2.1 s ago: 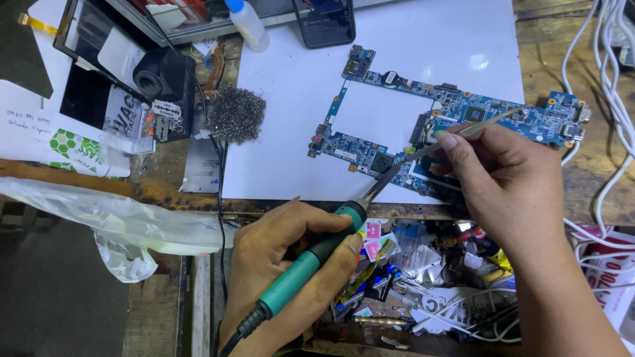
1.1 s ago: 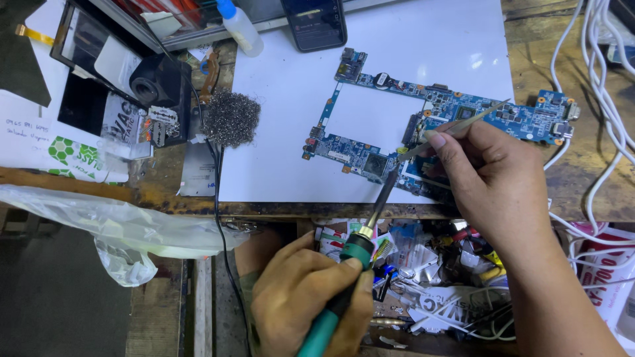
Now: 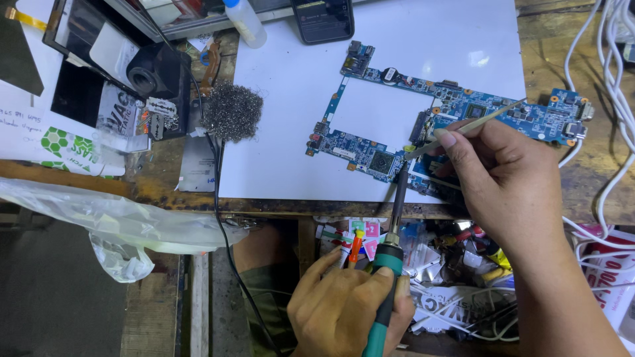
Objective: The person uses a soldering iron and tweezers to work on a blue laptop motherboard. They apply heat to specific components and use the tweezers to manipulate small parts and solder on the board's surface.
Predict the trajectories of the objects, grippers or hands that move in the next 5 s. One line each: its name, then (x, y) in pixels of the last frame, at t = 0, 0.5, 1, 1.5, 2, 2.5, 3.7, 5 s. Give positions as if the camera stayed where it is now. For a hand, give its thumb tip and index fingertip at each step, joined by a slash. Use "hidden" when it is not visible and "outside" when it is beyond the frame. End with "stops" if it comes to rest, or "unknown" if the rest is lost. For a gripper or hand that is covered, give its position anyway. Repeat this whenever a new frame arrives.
green-handled soldering iron: (387, 268) (387, 267) (374, 264) stops
left hand: (401, 278)/(383, 273) (401, 277)/(385, 274) (392, 282)/(371, 270) (392, 282)/(370, 268) (394, 285)/(374, 271) stops

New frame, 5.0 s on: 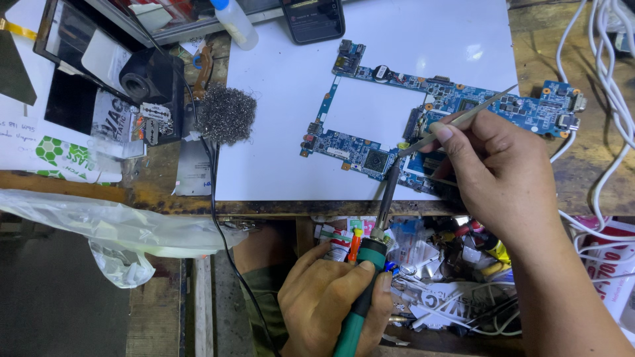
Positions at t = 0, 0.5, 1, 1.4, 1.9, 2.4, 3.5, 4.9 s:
green-handled soldering iron: (370, 261) (370, 261) (368, 261) (367, 265) (370, 261) (379, 260) (374, 260) (369, 240)
left hand: (386, 277)/(368, 268) (386, 277)/(367, 268) (386, 277)/(367, 268) (384, 285)/(367, 272) (386, 283)/(369, 270) (395, 274)/(373, 268) (390, 276)/(371, 268) (386, 250)/(363, 246)

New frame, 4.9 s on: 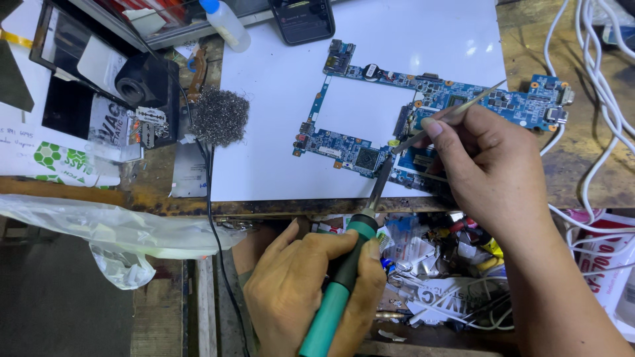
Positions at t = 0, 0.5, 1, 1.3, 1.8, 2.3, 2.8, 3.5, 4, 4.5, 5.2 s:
green-handled soldering iron: (358, 237) (316, 240) (334, 238) (339, 240) (334, 239) (335, 231) (339, 229) (355, 248) (362, 251) (352, 249) (362, 251)
left hand: (375, 247)/(352, 243) (327, 247)/(305, 241) (348, 253)/(328, 241) (354, 255)/(337, 244) (348, 252)/(328, 241) (350, 245)/(329, 234) (353, 249)/(337, 235) (371, 266)/(360, 255) (378, 265)/(359, 257) (367, 263)/(349, 256) (378, 271)/(366, 259)

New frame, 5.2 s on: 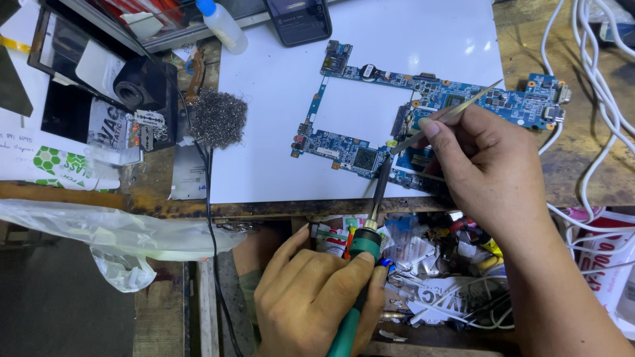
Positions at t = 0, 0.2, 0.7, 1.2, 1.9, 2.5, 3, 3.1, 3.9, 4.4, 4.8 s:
green-handled soldering iron: (363, 252) (369, 253) (373, 253) (364, 264) (364, 255) (347, 253) (252, 167) (252, 163) (259, 160) (269, 167) (275, 167)
left hand: (379, 272)/(367, 260) (383, 270)/(372, 261) (387, 267)/(374, 261) (381, 276)/(364, 271) (381, 273)/(363, 264) (359, 262)/(337, 255) (219, 154)/(230, 160) (222, 145)/(232, 150) (235, 141)/(239, 147) (246, 144)/(249, 153) (252, 146)/(257, 157)
right hand: (430, 126)/(428, 133) (431, 125)/(429, 135) (431, 125)/(429, 133) (431, 125)/(429, 137) (431, 123)/(430, 134) (432, 123)/(429, 127) (431, 119)/(431, 127) (432, 120)/(431, 127) (424, 137)/(419, 140) stops

